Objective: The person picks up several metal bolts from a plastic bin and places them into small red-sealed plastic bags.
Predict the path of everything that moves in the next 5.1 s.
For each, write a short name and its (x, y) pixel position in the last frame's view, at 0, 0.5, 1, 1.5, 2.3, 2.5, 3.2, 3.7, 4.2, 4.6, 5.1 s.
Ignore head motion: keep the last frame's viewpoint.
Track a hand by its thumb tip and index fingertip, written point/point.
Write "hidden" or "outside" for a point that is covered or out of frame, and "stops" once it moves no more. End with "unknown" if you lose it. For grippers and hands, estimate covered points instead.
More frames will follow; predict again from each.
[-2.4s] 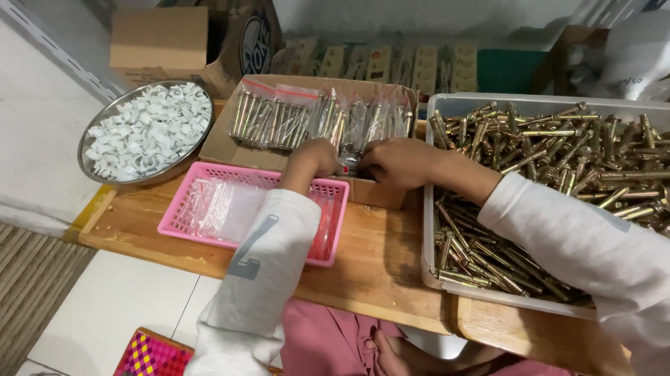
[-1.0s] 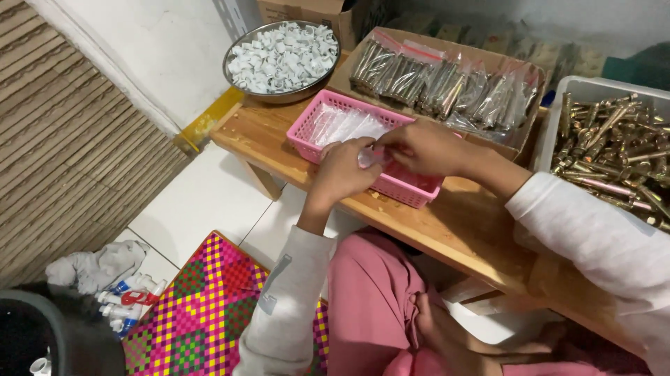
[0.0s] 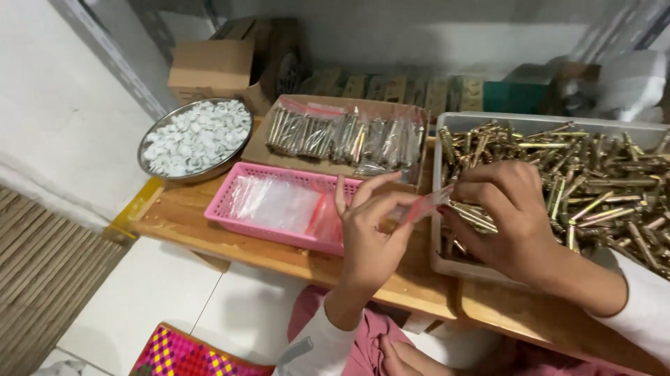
clear zip bag with red seal: (419, 209) (538, 164) (538, 173) (546, 167) (538, 127) (530, 112) (532, 156) (545, 187) (542, 186) (562, 192) (560, 189)
gold anchor bolt: hidden hidden hidden hidden hidden hidden hidden outside (627, 164) (584, 179) (576, 188)
left hand: (420, 218)/(420, 209) (536, 182)/(550, 156) (540, 196)/(575, 162) (548, 188)/(583, 157) (554, 116)/(553, 81) (539, 100)/(527, 64) (552, 144)/(575, 124) (564, 192)/(590, 185) (568, 181)/(595, 182) (581, 204)/(593, 200) (574, 203)/(609, 158)
right hand: (448, 214)/(454, 192) (565, 185)/(561, 161) (547, 221)/(536, 181) (570, 198)/(558, 160) (561, 229)/(539, 203) (555, 229)/(534, 208) (563, 237)/(551, 223) outside outside/(664, 135) (613, 187)/(612, 170) (616, 180)/(603, 157)

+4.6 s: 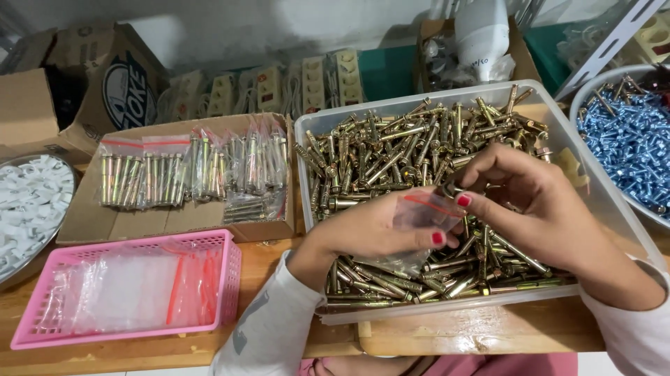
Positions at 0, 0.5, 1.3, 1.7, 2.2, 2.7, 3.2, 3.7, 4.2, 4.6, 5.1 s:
clear zip bag with red seal: (422, 225) (421, 219) (415, 201) (316, 157) (310, 160) (307, 162) (310, 160) (315, 157) (349, 178) (377, 194) (383, 194)
gold anchor bolt: (440, 204) (435, 215) (427, 195) (327, 162) (318, 165) (316, 167) (321, 166) (326, 164) (360, 187) (384, 202) (387, 200)
left hand: (438, 245)/(455, 222) (435, 235)/(458, 174) (412, 188)/(437, 141) (280, 143)/(275, 104) (269, 147)/(273, 111) (265, 148)/(267, 113) (272, 144)/(276, 110) (282, 142)/(290, 107) (342, 145)/(361, 110) (382, 161)/(414, 140) (384, 164)/(419, 144)
right hand: (467, 208)/(462, 190) (465, 207)/(449, 182) (452, 213)/(436, 167) (436, 233)/(410, 214) (405, 224)/(369, 194) (390, 221)/(380, 209) (404, 215)/(401, 204) (419, 250)/(408, 226) (436, 234)/(426, 205) (452, 231)/(436, 212) (460, 240)/(436, 221)

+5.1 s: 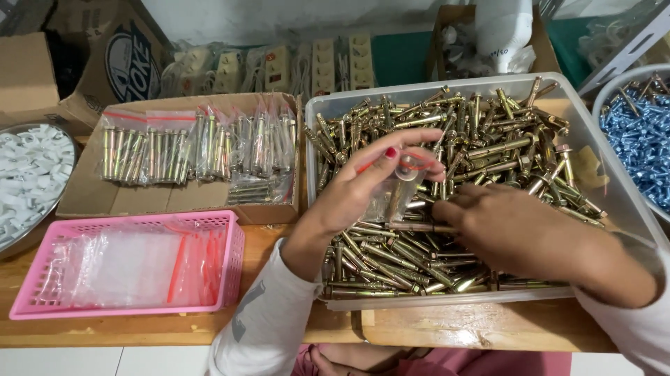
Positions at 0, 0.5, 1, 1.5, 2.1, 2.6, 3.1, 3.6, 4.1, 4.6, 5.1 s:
clear zip bag with red seal: (396, 183) (416, 205) (425, 206) (429, 208) (425, 204) (414, 194) (411, 195) (322, 136) (314, 140) stops
gold anchor bolt: (400, 190) (418, 213) hidden hidden hidden hidden hidden (335, 156) (329, 157) (325, 160) (327, 154)
gold anchor bolt: (424, 227) (522, 138) (525, 161) (466, 187) (439, 190) (422, 188) (417, 205) (342, 143) (332, 144) (330, 145) (333, 140)
left hand: (400, 152)/(437, 132) (426, 190)/(457, 186) (418, 224)/(468, 162) (437, 230)/(464, 184) (424, 183)/(436, 208) (440, 217)/(447, 192) (431, 200)/(449, 179) (310, 122)/(305, 86) (294, 122)/(292, 93) (294, 124)/(288, 95) (293, 117)/(292, 90)
right hand: (468, 235)/(443, 215) (564, 124)/(579, 100) (568, 140)/(576, 119) (474, 193)/(468, 157) (464, 194)/(454, 154) (464, 198)/(450, 164) (442, 210)/(429, 180) (442, 217)/(420, 196) (404, 210)/(371, 180) (384, 206)/(355, 195) (393, 235)/(374, 219)

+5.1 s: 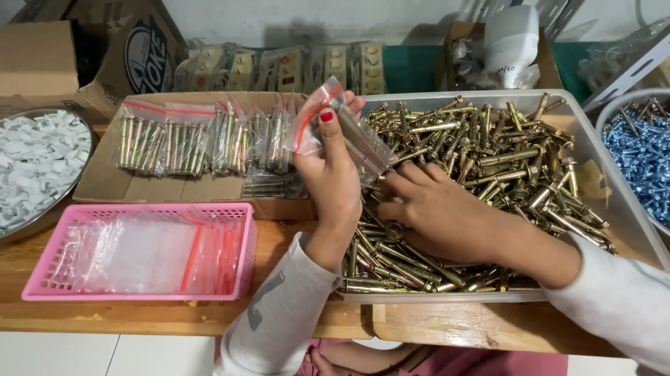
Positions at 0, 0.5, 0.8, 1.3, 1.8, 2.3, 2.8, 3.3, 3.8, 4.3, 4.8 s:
clear zip bag with red seal: (343, 134) (419, 160) (434, 187) (433, 188) (433, 190) (425, 187) (424, 188) (427, 199) (427, 200) (438, 207) (451, 217)
gold anchor bolt: (355, 149) hidden hidden hidden hidden hidden hidden hidden hidden hidden (469, 215)
gold anchor bolt: (363, 136) hidden hidden hidden hidden hidden hidden hidden hidden hidden (452, 209)
gold anchor bolt: hidden (513, 151) (540, 156) (513, 152) (476, 157) (437, 174) (432, 175) (435, 181) (429, 191) hidden hidden
left hand: (328, 113)/(327, 89) (436, 150)/(448, 122) (454, 196)/(472, 169) (435, 201)/(461, 168) (449, 201)/(448, 196) (434, 199)/(451, 184) (443, 196)/(460, 172) (433, 202)/(451, 159) (442, 203)/(460, 174) (435, 214)/(464, 149) (437, 227)/(462, 156)
right hand: (408, 232)/(389, 216) (544, 141)/(558, 114) (585, 141)/(606, 113) (530, 138)/(540, 108) (487, 155)/(482, 116) (446, 188)/(443, 161) (452, 190)/(441, 161) (458, 191)/(446, 161) (456, 194)/(445, 173) (484, 193)/(451, 189) (502, 216)/(459, 194)

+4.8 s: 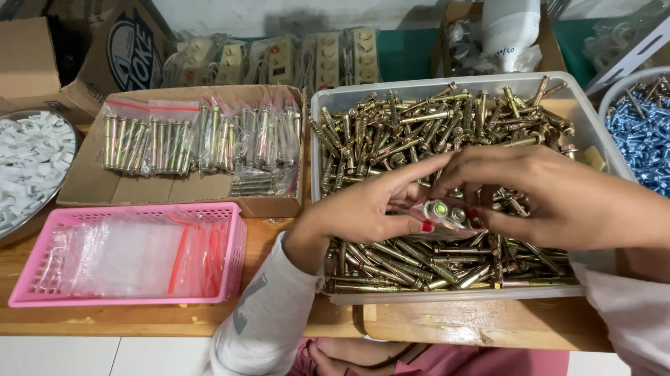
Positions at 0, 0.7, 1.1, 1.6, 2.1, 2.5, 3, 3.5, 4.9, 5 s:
clear zip bag with red seal: (438, 219) (436, 213) (434, 207) (421, 203) (428, 194) (440, 191) (451, 189) stops
gold anchor bolt: (456, 216) (449, 216) (444, 216) (433, 215) (440, 205) hidden hidden hidden hidden hidden
gold anchor bolt: (439, 210) (438, 205) (429, 214) (418, 211) (426, 202) hidden hidden hidden hidden hidden
gold anchor bolt: hidden hidden (413, 214) (404, 207) (411, 199) hidden hidden hidden hidden hidden
left hand: (423, 229)/(449, 153) (430, 225)/(446, 153) (428, 194)/(454, 188) (418, 172)/(446, 159) (417, 167)/(447, 149) (425, 178)/(438, 162) (421, 181)/(430, 166) (419, 184)/(427, 171) (422, 190)/(422, 180) (420, 194)/(425, 178)
right hand: (491, 217)/(446, 194) (473, 198)/(449, 179) (471, 177)/(459, 170) (475, 200)/(454, 181) (489, 188)/(469, 173) (501, 186)/(483, 175) (505, 189)/(493, 175) (503, 187)/(497, 167) (497, 192)/(490, 178) (497, 192)/(490, 179)

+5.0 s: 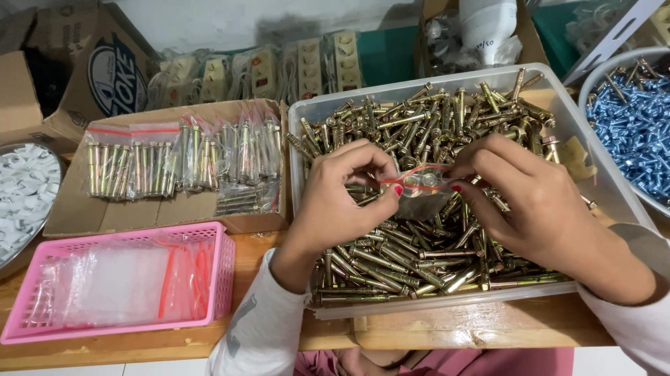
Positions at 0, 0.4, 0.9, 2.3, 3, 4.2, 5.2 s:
clear zip bag with red seal: (422, 192) (422, 191) (421, 192) (413, 208) (423, 210) (421, 204) (416, 204)
left hand: (390, 197)/(392, 181) (390, 191)/(397, 175) (391, 193)/(399, 183) (426, 211)/(427, 204) (423, 218)/(428, 204) (420, 199)/(419, 190) (414, 208)/(415, 197)
right hand: (466, 188)/(457, 177) (469, 188)/(457, 175) (463, 194)/(452, 180) (462, 216)/(450, 200) (448, 228)/(438, 199) (450, 213)/(443, 201) (447, 216)/(437, 192)

